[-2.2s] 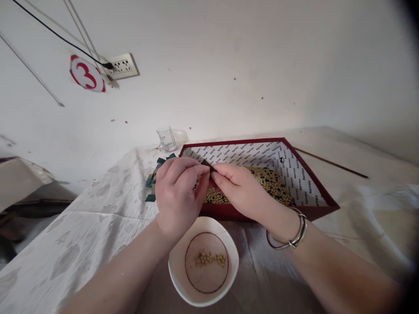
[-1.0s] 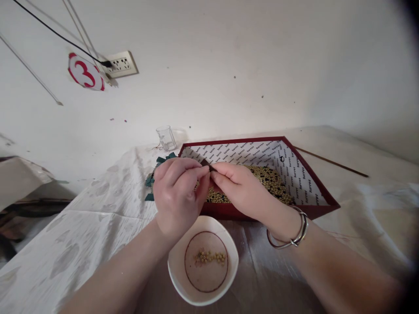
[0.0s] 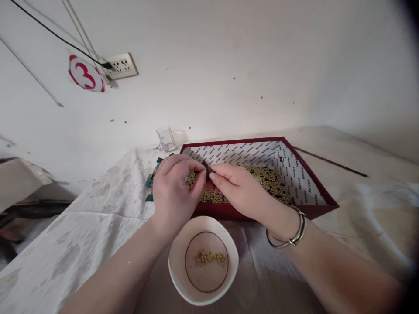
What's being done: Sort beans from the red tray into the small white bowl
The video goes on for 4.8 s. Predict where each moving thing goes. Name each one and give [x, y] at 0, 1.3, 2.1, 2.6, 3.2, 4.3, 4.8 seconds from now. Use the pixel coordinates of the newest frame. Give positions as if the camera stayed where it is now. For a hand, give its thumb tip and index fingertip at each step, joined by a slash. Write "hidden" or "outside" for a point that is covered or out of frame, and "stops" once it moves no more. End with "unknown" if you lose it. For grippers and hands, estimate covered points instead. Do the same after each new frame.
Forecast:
small dark brown sandpaper piece: [208, 168] [207, 168] [207, 168] [207, 168] [207, 167] [221, 156] [221, 157]
left hand: [201, 172]/[202, 170] [201, 173]/[201, 171] [199, 173]/[201, 170] [199, 174]/[201, 171] [200, 175]/[203, 170] [208, 230]/[211, 236] [214, 225]/[215, 231]
right hand: [211, 176]/[217, 189] [211, 175]/[218, 187] [210, 175]/[217, 188] [211, 175]/[217, 188] [211, 175]/[216, 188] [225, 160]/[221, 169] [226, 162]/[221, 171]

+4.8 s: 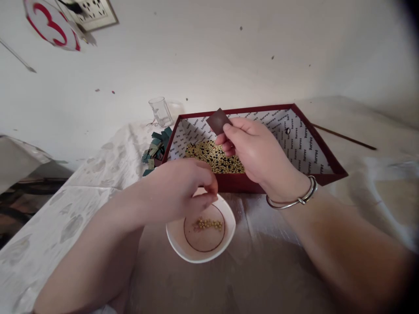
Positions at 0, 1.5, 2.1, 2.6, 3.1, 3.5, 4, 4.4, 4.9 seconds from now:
small dark brown sandpaper piece: [219, 122] [216, 122] [213, 123] [207, 129] [207, 130] [206, 129] [203, 129] [206, 132] [213, 125]
right hand: [225, 128]/[219, 138] [221, 129]/[216, 140] [218, 129]/[214, 141] [211, 136]/[210, 151] [211, 136]/[209, 151] [211, 136]/[208, 150] [210, 139]/[211, 153] [211, 137]/[210, 151] [219, 130]/[217, 143]

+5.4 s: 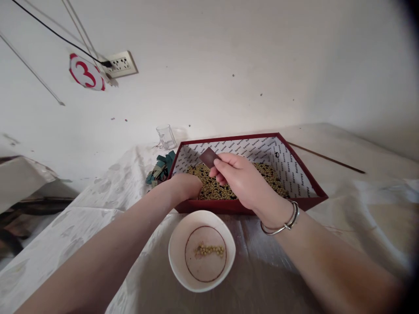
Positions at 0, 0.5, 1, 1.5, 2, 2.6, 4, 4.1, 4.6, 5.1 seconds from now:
small dark brown sandpaper piece: [209, 158] [210, 158] [207, 161] [205, 163] stops
small yellow bean: hidden hidden [199, 161] [205, 166] [205, 168] hidden hidden hidden hidden [200, 166]
left hand: [205, 195]/[202, 190] [207, 188]/[203, 187] [193, 167]/[195, 159] [202, 171]/[205, 164] [201, 171]/[202, 168] [195, 169]/[197, 167] [198, 170]/[200, 163] [198, 170]/[199, 163] [200, 172]/[202, 168] [196, 170]/[199, 166]
right hand: [215, 163]/[214, 175] [215, 163]/[213, 176] [212, 164]/[212, 177] [209, 169]/[210, 182] [209, 169]/[209, 181] [207, 170]/[212, 184] stops

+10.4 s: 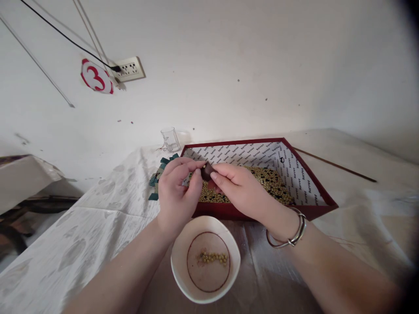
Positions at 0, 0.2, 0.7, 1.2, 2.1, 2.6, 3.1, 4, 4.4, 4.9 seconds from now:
small dark brown sandpaper piece: [207, 171] [207, 171] [208, 169] [208, 168] [212, 164] [210, 164] [211, 164] [217, 160] stops
small yellow bean: hidden hidden [203, 169] [204, 171] [206, 178] [206, 190] hidden hidden hidden hidden
left hand: [197, 172]/[205, 164] [197, 173]/[204, 165] [200, 171]/[202, 168] [202, 176]/[204, 171] [204, 178]/[205, 179] [207, 189]/[206, 198] [220, 252]/[211, 259] [208, 186]/[203, 195] [212, 194]/[211, 198] [206, 203]/[203, 198]
right hand: [211, 175]/[216, 188] [211, 175]/[217, 188] [211, 176]/[214, 188] [211, 175]/[216, 187] [216, 170]/[218, 183] [216, 170]/[223, 185] [218, 169]/[215, 181] [222, 165]/[220, 176] stops

